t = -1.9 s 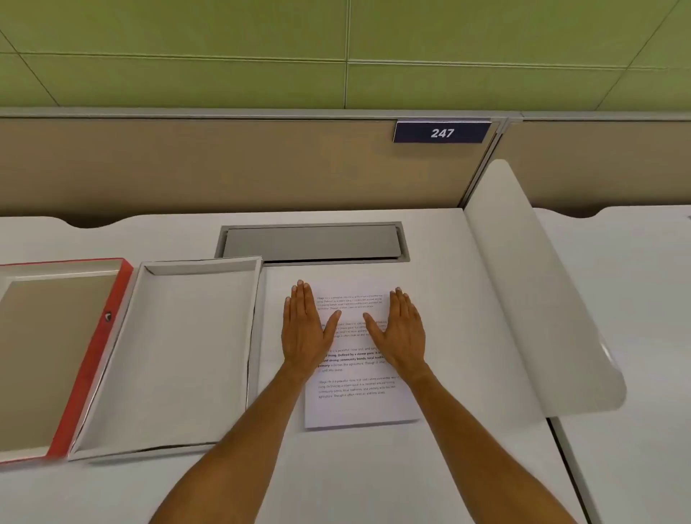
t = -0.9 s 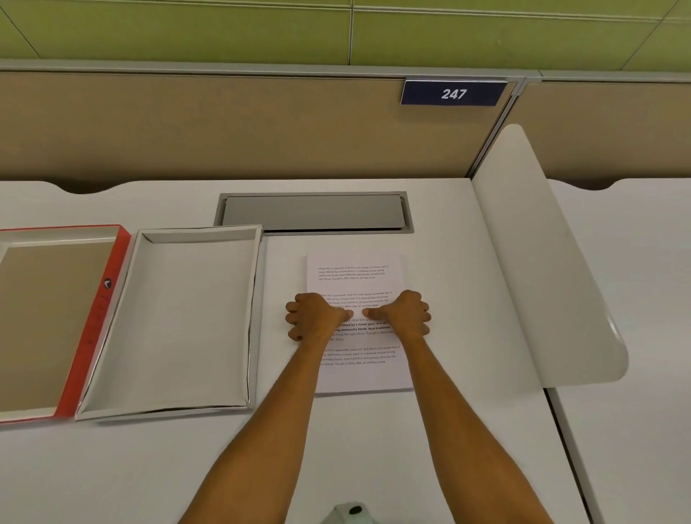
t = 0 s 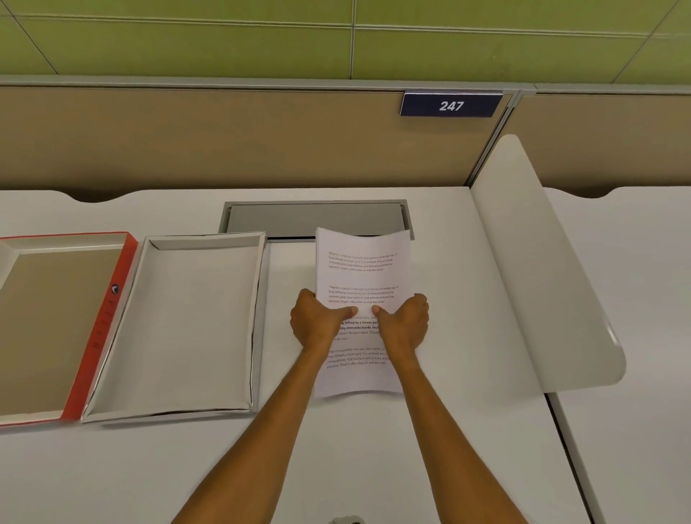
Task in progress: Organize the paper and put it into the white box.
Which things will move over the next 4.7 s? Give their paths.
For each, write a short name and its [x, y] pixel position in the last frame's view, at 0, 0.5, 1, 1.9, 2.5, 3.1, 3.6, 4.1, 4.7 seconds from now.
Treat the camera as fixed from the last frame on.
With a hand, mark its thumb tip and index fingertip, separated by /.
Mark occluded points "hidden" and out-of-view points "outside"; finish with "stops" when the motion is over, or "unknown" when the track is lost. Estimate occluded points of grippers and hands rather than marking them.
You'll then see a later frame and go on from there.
stack of printed paper: [362, 312] [377, 290] [375, 291] [373, 288] [343, 294] [231, 316] [171, 322] [179, 320] [186, 320]
left hand: [356, 304]/[323, 302] [360, 298]/[327, 283] [356, 300]/[321, 276] [351, 300]/[320, 277] [332, 287]/[297, 273] [223, 300]/[193, 287] [167, 312]/[142, 296] [172, 316]/[156, 300] [176, 322]/[162, 305]
right hand: [374, 306]/[409, 299] [386, 296]/[427, 288] [383, 300]/[428, 285] [376, 301]/[419, 277] [356, 289]/[396, 281] [245, 302]/[291, 288] [184, 309]/[234, 295] [199, 315]/[231, 299] [218, 318]/[231, 306]

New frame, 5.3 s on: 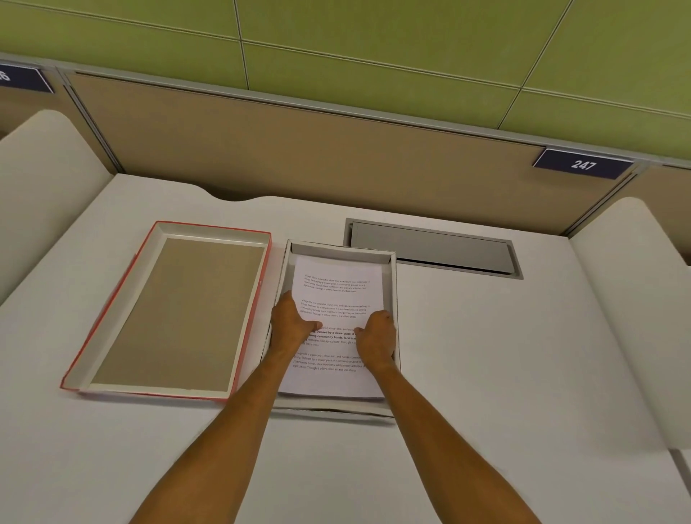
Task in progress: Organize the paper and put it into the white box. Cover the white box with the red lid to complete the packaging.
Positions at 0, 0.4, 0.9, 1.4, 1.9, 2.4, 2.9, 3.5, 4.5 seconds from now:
red box lid: [181, 307] [181, 307] [181, 307] [181, 307] [181, 307] [181, 307] [181, 307] [183, 310] [172, 292]
left hand: [324, 325]/[302, 301] [324, 324]/[297, 301] [350, 345]/[342, 339] [354, 371]/[346, 362] [354, 377]/[345, 369] [357, 378]/[346, 366] [292, 331]/[287, 329] [138, 310]/[111, 288] [112, 273]/[83, 257]
right hand: [360, 324]/[376, 316] [359, 326]/[374, 317] [356, 298]/[363, 288] [352, 281]/[348, 258] [349, 271]/[340, 260] [353, 272]/[341, 261] [331, 262]/[325, 244] [233, 323]/[254, 310] [170, 255]/[197, 255]

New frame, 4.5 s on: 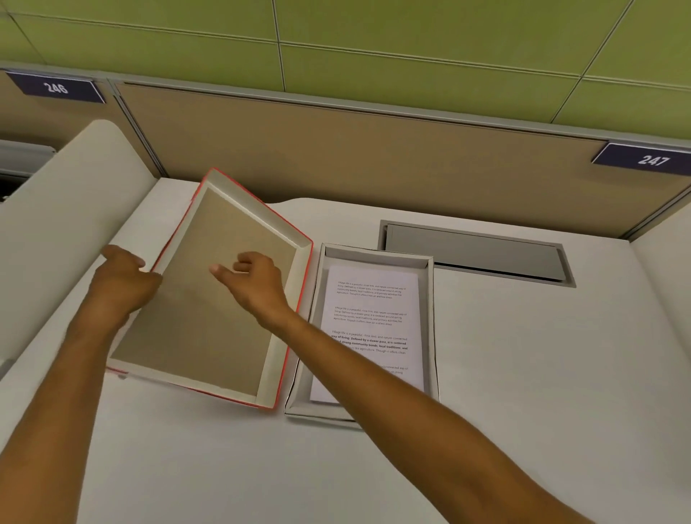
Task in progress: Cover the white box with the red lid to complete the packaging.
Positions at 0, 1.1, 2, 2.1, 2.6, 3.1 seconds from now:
red box lid: [211, 294] [281, 288] [374, 329] [374, 328] [371, 331] [372, 334]
left hand: [157, 279]/[131, 263] [245, 282]/[265, 305] [316, 300]/[305, 280] [317, 300]/[306, 280] [320, 305]/[303, 284] [351, 311]/[333, 283]
right hand: [210, 262]/[236, 261] [317, 244]/[313, 242] [444, 316]/[439, 332] [442, 318]/[436, 335] [434, 320]/[447, 320] [401, 323]/[424, 298]

